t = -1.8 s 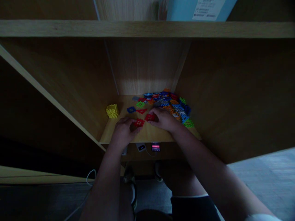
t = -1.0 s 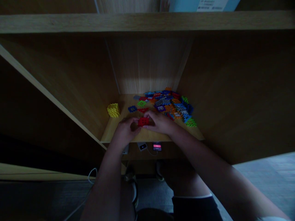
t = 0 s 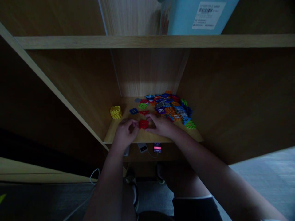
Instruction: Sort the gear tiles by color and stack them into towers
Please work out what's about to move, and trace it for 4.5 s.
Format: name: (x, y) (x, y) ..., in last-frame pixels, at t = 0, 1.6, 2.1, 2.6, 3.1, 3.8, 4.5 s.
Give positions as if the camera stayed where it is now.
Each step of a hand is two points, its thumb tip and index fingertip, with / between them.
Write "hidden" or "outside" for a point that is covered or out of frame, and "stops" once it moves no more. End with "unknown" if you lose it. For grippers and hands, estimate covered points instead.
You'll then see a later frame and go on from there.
red square gear tile: (144, 125) (113, 125) stops
red square gear tile: (144, 123) (113, 123) stops
red square gear tile: (144, 101) (144, 101) (144, 101) (144, 101) (141, 101) (139, 111) (131, 113)
left hand: (136, 126)/(138, 126) (137, 130)/(133, 142) stops
right hand: (147, 130)/(145, 119) (120, 125)/(116, 123) (130, 113)/(131, 113) (149, 109)/(144, 107) (145, 107)/(141, 106) (137, 114)/(138, 111) (140, 114)/(136, 112)

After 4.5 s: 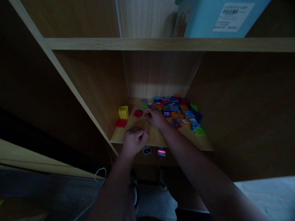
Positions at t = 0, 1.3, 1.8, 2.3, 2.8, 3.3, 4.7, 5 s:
red square gear tile: (138, 114) (142, 115) (135, 119) (139, 122) (139, 117) (132, 117) (132, 117) (134, 115)
left hand: (146, 131)/(141, 141) (138, 122)/(136, 117) (136, 121)/(131, 121) (139, 120)/(138, 122) (142, 122)/(140, 129) (131, 119)/(133, 125) (133, 117)/(133, 124) (144, 128)/(139, 138)
right hand: (147, 115)/(143, 113) (144, 111)/(145, 109) (137, 122)/(138, 120) (139, 117)/(139, 116) (140, 115)/(140, 114) (137, 122)/(139, 112) (136, 123)/(134, 116) (137, 120)/(140, 114)

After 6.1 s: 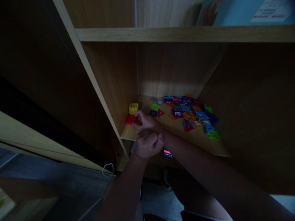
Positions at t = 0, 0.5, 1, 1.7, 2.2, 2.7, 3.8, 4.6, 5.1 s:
red square gear tile: hidden hidden hidden hidden hidden hidden (151, 119) (151, 120) (144, 115)
left hand: (159, 135)/(155, 145) (160, 134)/(156, 145) (159, 134)/(155, 145) (159, 132)/(154, 143) (158, 131)/(154, 141) (158, 130)/(154, 140) (147, 116)/(147, 118) (148, 117)/(145, 118) (143, 118)/(138, 114)
right hand: (134, 125)/(135, 116) (134, 124)/(134, 117) (143, 114)/(144, 114) (164, 106)/(167, 107) (169, 101)/(167, 102) (167, 104)/(170, 104) (150, 115)/(149, 115) (149, 117)/(147, 115) (146, 123)/(146, 114)

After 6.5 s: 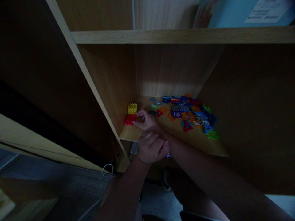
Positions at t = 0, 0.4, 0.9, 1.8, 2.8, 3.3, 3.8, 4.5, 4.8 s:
red square gear tile: hidden hidden hidden hidden hidden (173, 96) (166, 103) (151, 118) (151, 118)
red square gear tile: hidden hidden hidden hidden hidden (173, 97) (165, 104) (148, 120) (145, 120)
left hand: (165, 141)/(164, 147) (165, 139)/(162, 145) (164, 138)/(162, 145) (161, 134)/(160, 141) (159, 132)/(158, 139) (159, 131)/(158, 139) (158, 129)/(157, 137) (149, 118)/(148, 118) (147, 117)/(147, 118)
right hand: (133, 122)/(137, 116) (132, 124)/(134, 117) (131, 124)/(134, 118) (173, 123)/(176, 119) (171, 102)/(175, 99) (174, 98)/(175, 97) unknown

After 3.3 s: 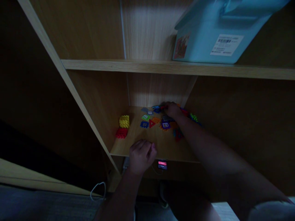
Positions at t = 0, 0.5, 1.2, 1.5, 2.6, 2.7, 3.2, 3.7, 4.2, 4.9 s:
red square gear tile: (164, 107) (158, 114) (144, 131) (144, 130) (149, 127) (147, 127) (149, 132) (141, 127) (140, 128) (131, 130)
red square gear tile: (164, 107) (157, 115) (141, 133) (138, 133) (147, 139) (147, 139) (150, 144) (144, 139) (142, 139) (150, 182)
left hand: (152, 144)/(151, 153) (151, 142)/(150, 150) (141, 131)/(141, 131) (139, 130)/(139, 130) (145, 132)/(146, 135) (145, 132)/(146, 135) (148, 133)/(147, 139) (140, 129)/(142, 132) (139, 128)/(141, 134) (159, 174)/(158, 174)

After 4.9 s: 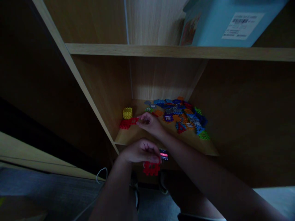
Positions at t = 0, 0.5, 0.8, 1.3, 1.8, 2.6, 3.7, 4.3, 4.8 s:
red square gear tile: (134, 121) (126, 122) (125, 123) (125, 123) (125, 123) (125, 123) (125, 123) (125, 123) hidden
red square gear tile: (151, 168) (149, 168) (150, 171) (147, 133) (147, 129) (145, 128) (145, 131) (151, 119) (127, 121)
left hand: (161, 161)/(159, 161) (159, 164)/(158, 165) (160, 167)/(158, 167) (146, 129)/(146, 131) (146, 125)/(144, 126) (143, 123)/(145, 127) (146, 125)/(144, 125) (140, 121)/(141, 124) (164, 147)/(157, 163)
right hand: (136, 124)/(142, 121) (129, 125)/(133, 122) (129, 126)/(132, 123) (146, 119)/(146, 118) (149, 133)/(150, 126) (150, 131)/(151, 129) (148, 137)/(150, 129) (155, 124)/(163, 123) (131, 122)/(138, 120)

